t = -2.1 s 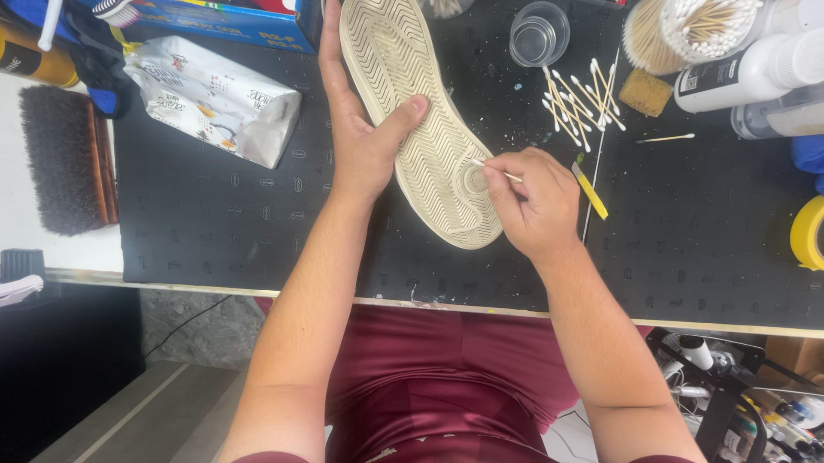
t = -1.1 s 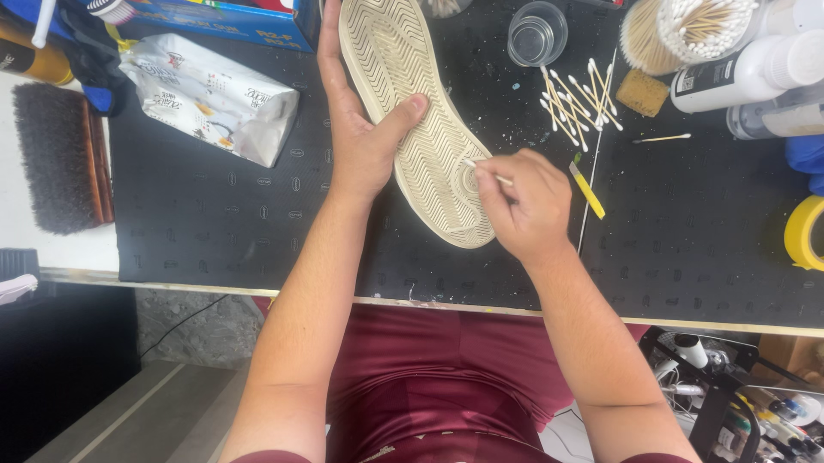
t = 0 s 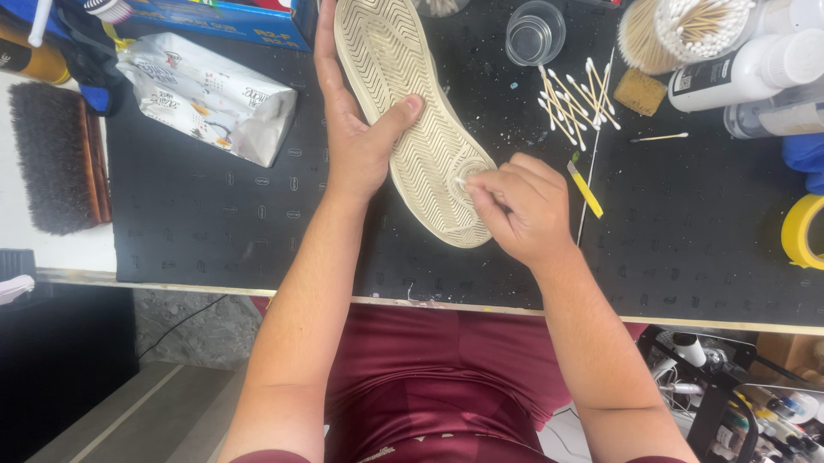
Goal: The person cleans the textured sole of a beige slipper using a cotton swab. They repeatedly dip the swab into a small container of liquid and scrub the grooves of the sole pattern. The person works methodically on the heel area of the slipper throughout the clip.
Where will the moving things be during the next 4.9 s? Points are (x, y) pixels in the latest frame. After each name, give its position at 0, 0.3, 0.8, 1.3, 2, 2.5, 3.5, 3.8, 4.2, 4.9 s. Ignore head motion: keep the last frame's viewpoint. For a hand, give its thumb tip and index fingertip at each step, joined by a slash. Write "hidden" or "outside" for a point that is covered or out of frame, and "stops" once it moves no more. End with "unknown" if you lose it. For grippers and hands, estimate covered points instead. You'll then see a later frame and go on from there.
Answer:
wooden cotton swab: (480, 189) (480, 192) (484, 183) (486, 190) (486, 195) (481, 197) (508, 168) (497, 191) stops
right hand: (471, 186)/(476, 185) (470, 186)/(475, 185) (476, 183)/(477, 181) (475, 188)/(477, 186) (477, 191)/(480, 190) (472, 193)/(477, 192) (500, 172)/(502, 164) (490, 196)/(491, 185) (478, 198)/(481, 188) (477, 198)/(484, 191)

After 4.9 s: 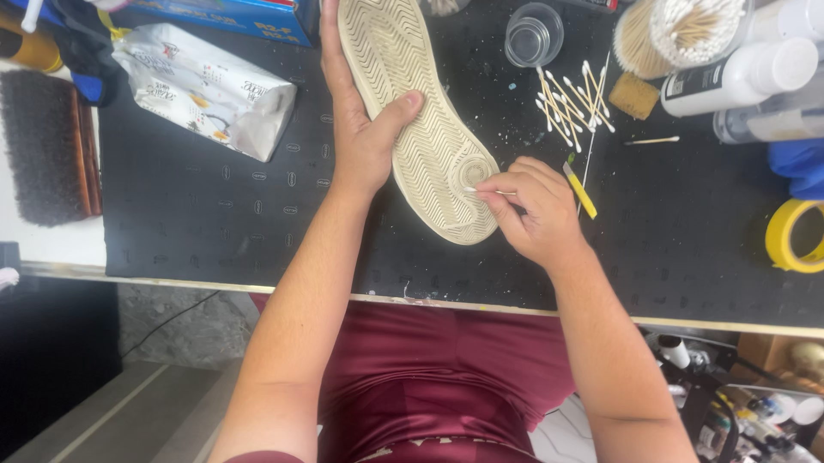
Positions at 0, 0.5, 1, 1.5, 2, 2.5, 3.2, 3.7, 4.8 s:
wooden cotton swab: (493, 192) (486, 180) (492, 182) (491, 173) (490, 178) (480, 172) (480, 174) (494, 191) (499, 188)
right hand: (476, 195)/(483, 188) (475, 183)/(479, 177) (480, 183)/(482, 177) (477, 178)/(479, 170) (480, 182)/(480, 175) (473, 177)/(474, 171) (473, 179)/(473, 172) (482, 194)/(482, 185) (494, 189)/(497, 184)

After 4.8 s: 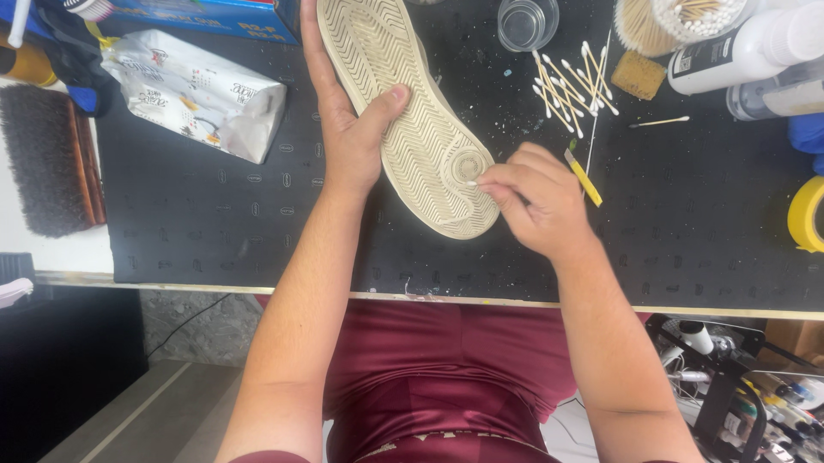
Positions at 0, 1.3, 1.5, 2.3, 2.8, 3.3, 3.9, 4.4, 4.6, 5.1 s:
wooden cotton swab: (493, 183) (519, 171) (516, 175) (513, 170) (513, 177) (515, 170) (508, 189) (493, 200) (506, 196) (509, 193)
right hand: (488, 184)/(491, 178) (507, 172)/(509, 167) (504, 174)/(507, 168) (502, 166)/(507, 163) (504, 171)/(508, 168) (503, 167)/(507, 162) (495, 183)/(501, 178) (485, 189)/(494, 188) (492, 186)/(498, 185) (495, 184)/(502, 185)

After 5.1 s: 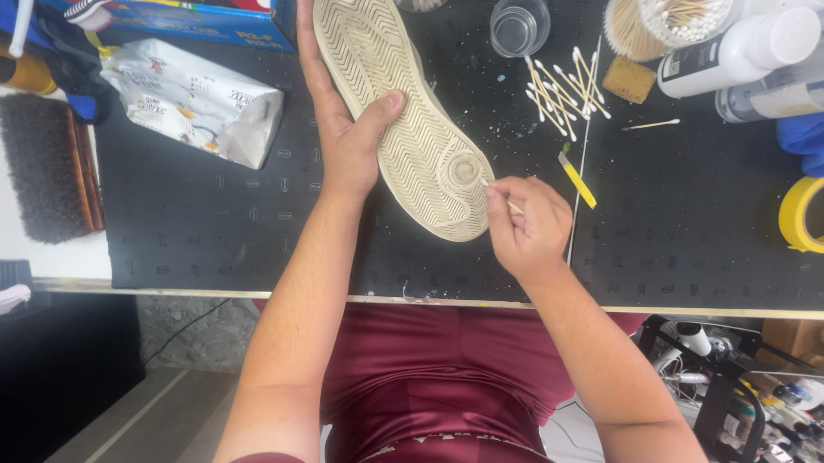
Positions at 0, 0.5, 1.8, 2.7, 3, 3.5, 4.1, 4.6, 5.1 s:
wooden cotton swab: (502, 197) (495, 202) (482, 195) (494, 192) (499, 192) (502, 183) (501, 186) hidden hidden
left hand: (399, 99)/(309, 14) (397, 98)/(306, 14) (401, 100)/(312, 18) (417, 215)/(381, 142) (489, 462)/(537, 458) (480, 459)/(531, 458) (409, 146)/(437, 110) (415, 150)/(436, 119) (414, 150)/(437, 122)
right hand: (488, 188)/(494, 189) (483, 191)/(488, 190) (468, 195)/(471, 189) (481, 191)/(485, 183) (482, 191)/(487, 184) (484, 187)/(491, 181) (491, 193)/(487, 177) outside unknown

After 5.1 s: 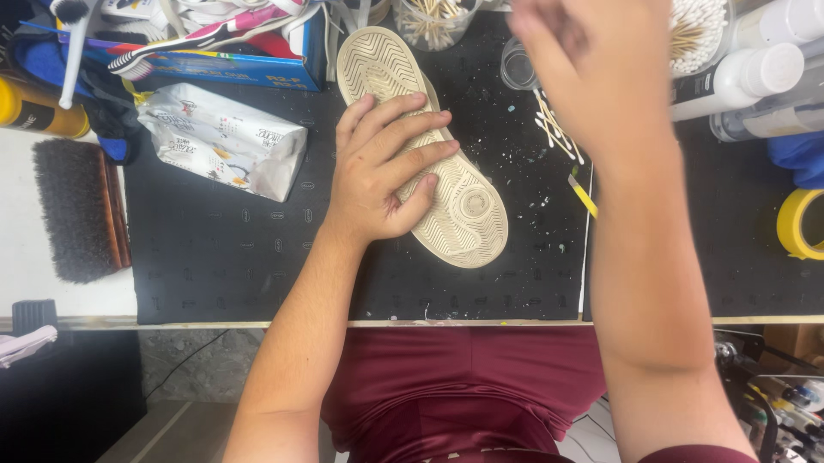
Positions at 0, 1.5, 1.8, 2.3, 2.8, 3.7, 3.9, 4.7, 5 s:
wooden cotton swab: hidden (548, 72) (556, 67) (510, 192) (499, 194) (491, 192) (491, 197) (486, 203) (486, 202)

